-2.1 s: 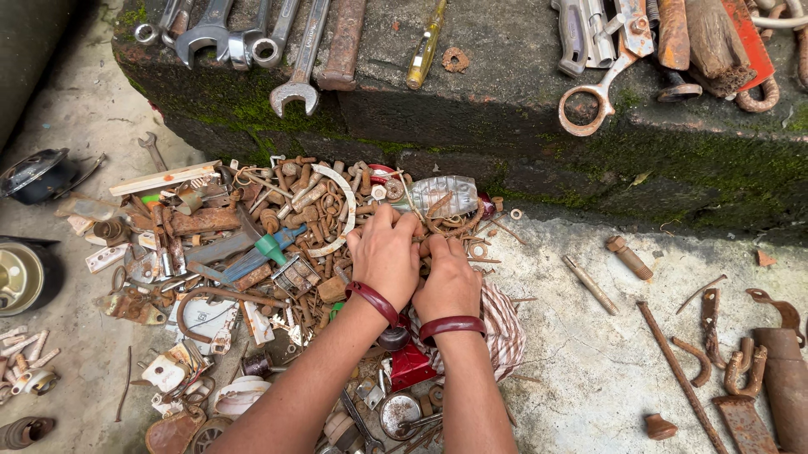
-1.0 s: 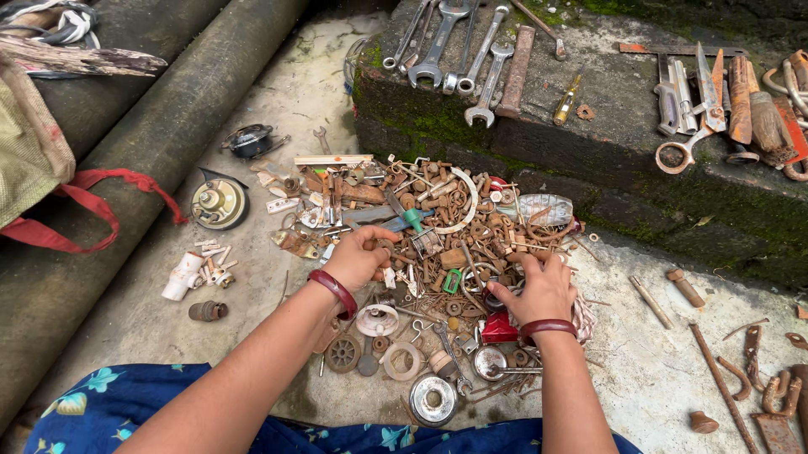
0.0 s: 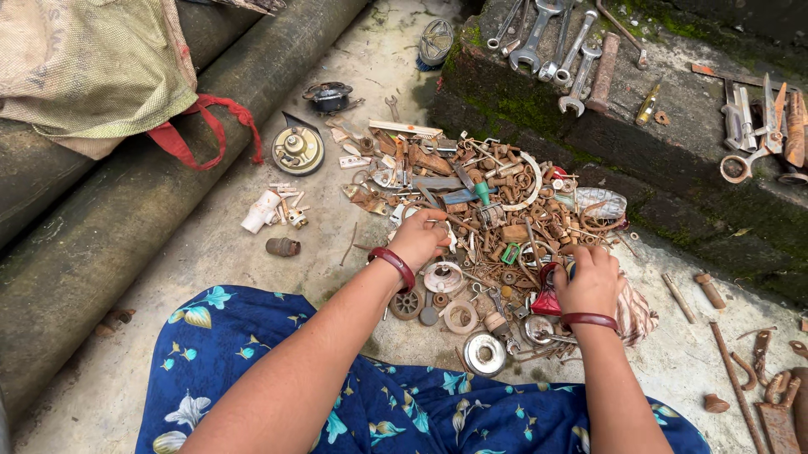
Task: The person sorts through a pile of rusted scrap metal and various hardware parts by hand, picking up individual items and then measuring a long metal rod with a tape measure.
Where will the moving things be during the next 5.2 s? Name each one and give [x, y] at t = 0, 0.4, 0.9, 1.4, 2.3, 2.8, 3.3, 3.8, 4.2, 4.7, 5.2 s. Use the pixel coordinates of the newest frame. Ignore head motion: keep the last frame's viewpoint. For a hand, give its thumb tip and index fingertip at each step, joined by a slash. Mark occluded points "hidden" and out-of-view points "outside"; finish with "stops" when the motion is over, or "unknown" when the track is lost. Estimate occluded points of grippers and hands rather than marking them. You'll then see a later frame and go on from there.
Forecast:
thin rusty metal strip: hidden hidden [584, 253] [516, 265] [511, 269] [547, 258] [536, 265] [585, 257] [648, 298] [777, 243] outside
left hand: [443, 231]/[445, 218] [447, 230]/[443, 211] [458, 235]/[463, 228] [464, 255]/[475, 247] [463, 238]/[472, 225] [452, 236]/[456, 225] [452, 236]/[458, 227] [464, 245]/[472, 226] [534, 269]/[542, 250] [598, 276]/[608, 257] [543, 265]/[553, 248]
right hand: [559, 272]/[566, 253] [524, 280]/[527, 250] [577, 259]/[589, 244] [524, 273]/[531, 257] [554, 266]/[548, 265] [575, 258]/[574, 259] [566, 260]/[567, 258] [621, 259]/[619, 257] [677, 269]/[675, 274] outside [682, 229]/[678, 220]

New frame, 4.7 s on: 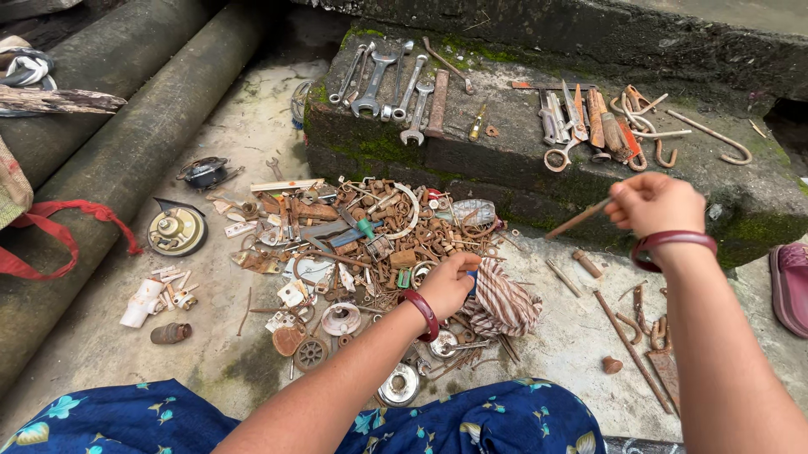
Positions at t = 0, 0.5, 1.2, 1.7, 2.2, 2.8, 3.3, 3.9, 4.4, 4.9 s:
brown and white striped cloth: [502, 300] [502, 300] [497, 290] [453, 283] [345, 289] [501, 287] [530, 351] stops
thin rusty metal strip: [581, 217] [610, 93] stops
blue and cream tape measure: [472, 281] [472, 281] [472, 281] [472, 281] [472, 281] [472, 281] [472, 281] [466, 275] [429, 266] [397, 291]
left hand: [469, 279]/[477, 260] [426, 280]/[433, 263] [327, 292]/[332, 270] [364, 294]/[360, 264] [367, 301]/[369, 270] [369, 310]/[382, 280] [362, 302]/[373, 276] [356, 294]/[364, 274] [356, 292]/[366, 271] [373, 300]/[383, 271]
right hand: [618, 191]/[617, 195] [518, 222]/[515, 215] [489, 306]/[497, 273] [473, 277]/[482, 264] [363, 317]/[381, 265] [540, 295]/[539, 276] [501, 291]/[514, 267] [476, 298]/[477, 262] [464, 266]/[456, 253] [421, 289]/[412, 280]

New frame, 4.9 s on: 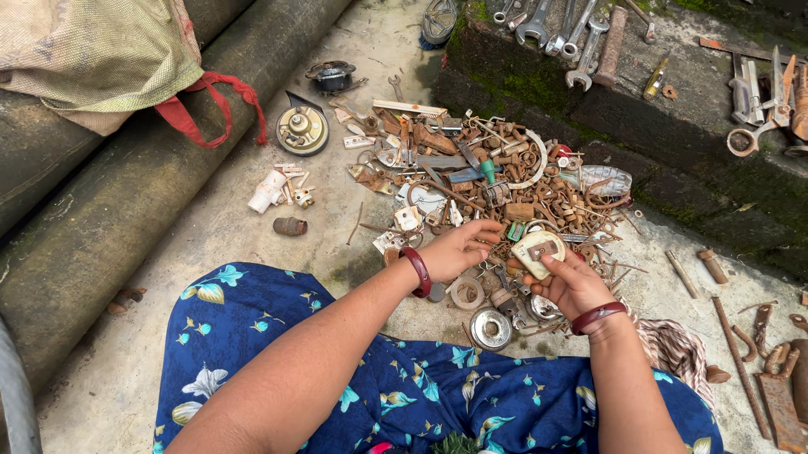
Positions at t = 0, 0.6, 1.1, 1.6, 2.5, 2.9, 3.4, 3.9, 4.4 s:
brown and white striped cloth: [673, 352] [673, 352] [673, 352] [673, 352] [673, 352] [673, 352] [673, 352] [624, 338] [618, 278]
blue and cream tape measure: [539, 252] [540, 245] [521, 251] [521, 259] [588, 249] [614, 255] [589, 247] [592, 253] [581, 242]
left hand: [486, 254]/[501, 227] [491, 253]/[493, 241] [496, 254]/[492, 257] [498, 257]/[492, 263] [458, 201]/[451, 214] [446, 193]/[444, 200] [457, 215]/[455, 207] [458, 223]/[456, 216] [466, 225]/[463, 219]
right hand: [545, 255]/[531, 243] [557, 249]/[542, 239] [524, 264]/[525, 236] [510, 270]/[514, 250] [569, 258]/[596, 245] [593, 259]/[622, 252] [571, 253]/[603, 240] [635, 349]/[648, 348] [653, 272]/[675, 264]

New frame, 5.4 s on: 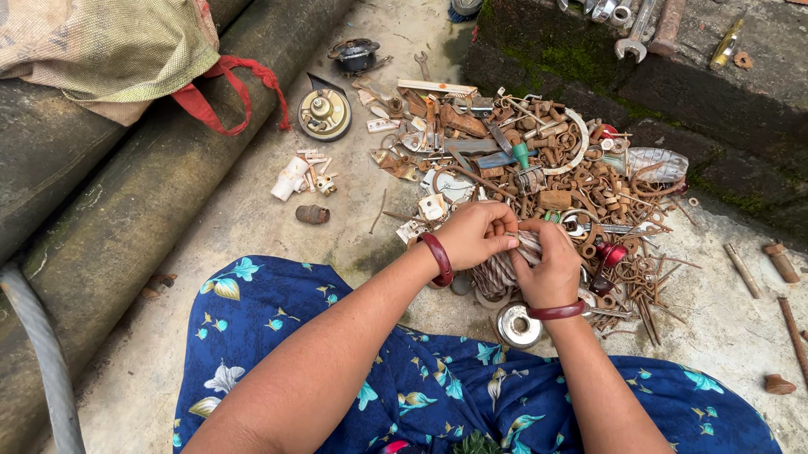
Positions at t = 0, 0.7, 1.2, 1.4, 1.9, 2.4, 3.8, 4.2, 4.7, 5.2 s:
brown and white striped cloth: [505, 265] [504, 261] [494, 269] [510, 256] [515, 258] [581, 264] [512, 290] [504, 281] [570, 272] [646, 279]
blue and cream tape measure: hidden hidden hidden hidden hidden hidden [528, 194] [544, 229] [630, 224] [703, 263]
left hand: [516, 244]/[509, 234] [520, 233]/[514, 227] [533, 240]/[529, 235] [534, 232]/[529, 229] [512, 183]/[513, 183] [406, 111]/[408, 135] [507, 200]/[509, 206] [519, 220]/[516, 229] [497, 199]/[494, 208] [446, 177]/[442, 183]
right hand: [511, 245]/[524, 226] [517, 238]/[535, 222] [515, 238]/[533, 214] [518, 233]/[539, 216] [543, 238]/[553, 221] [618, 250]/[631, 237] [520, 261]/[553, 231] [534, 244]/[540, 223] [631, 231]/[627, 223] [731, 265]/[703, 277]

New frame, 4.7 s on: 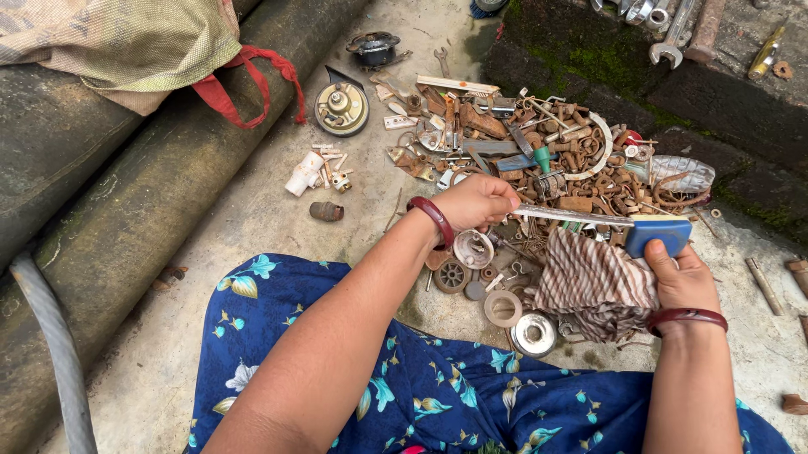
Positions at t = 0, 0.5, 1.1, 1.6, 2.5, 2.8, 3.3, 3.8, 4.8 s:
brown and white striped cloth: [593, 282] [666, 290] [704, 274] [570, 263] [585, 263] [566, 243] [560, 244] [575, 243] [626, 273]
blue and cream tape measure: [658, 236] [732, 278] [602, 264] hidden hidden [542, 277] hidden hidden hidden
left hand: [519, 204]/[516, 213] [467, 179]/[462, 185] [494, 220]/[492, 228] [499, 224]/[498, 232] [525, 221]/[518, 228] [542, 238]/[539, 245] [546, 241]/[540, 251] [535, 234]/[530, 243] [459, 195]/[466, 181]
right hand: [657, 243]/[652, 233] [757, 281]/[726, 291] [785, 261]/[803, 260] [632, 255]/[670, 212] [595, 269]/[613, 235] [571, 253]/[581, 227] [578, 253]/[577, 232] [591, 253]/[590, 234] [658, 263]/[676, 241]

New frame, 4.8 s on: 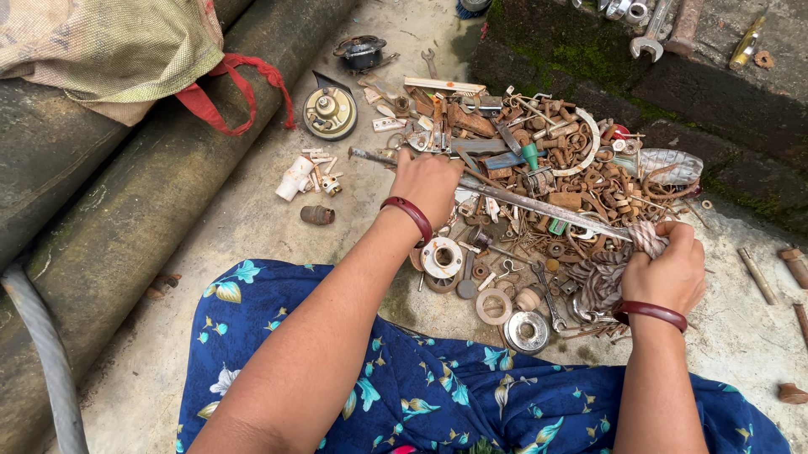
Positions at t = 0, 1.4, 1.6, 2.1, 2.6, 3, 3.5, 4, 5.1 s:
brown and white striped cloth: [615, 267] [513, 295] [506, 292] [527, 268] [549, 257] [544, 258] [612, 259] [715, 264] [625, 290]
blue and cream tape measure: hidden hidden hidden hidden hidden [515, 239] [491, 231] [481, 209] [452, 191]
left hand: [446, 194]/[452, 180] [531, 183]/[551, 118] [535, 213]/[575, 203] [511, 248]/[502, 239] [530, 253]/[509, 245] [538, 254]/[510, 238] [507, 230]/[499, 214] [498, 209]/[492, 190] [481, 181]/[473, 179]
right hand: [646, 256]/[663, 233] [531, 271]/[524, 242] [530, 268]/[526, 235] [546, 255]/[554, 224] [577, 244]/[579, 218] [566, 248]/[565, 229] [673, 258]/[680, 237] outside/[807, 241] [696, 234]/[690, 239]

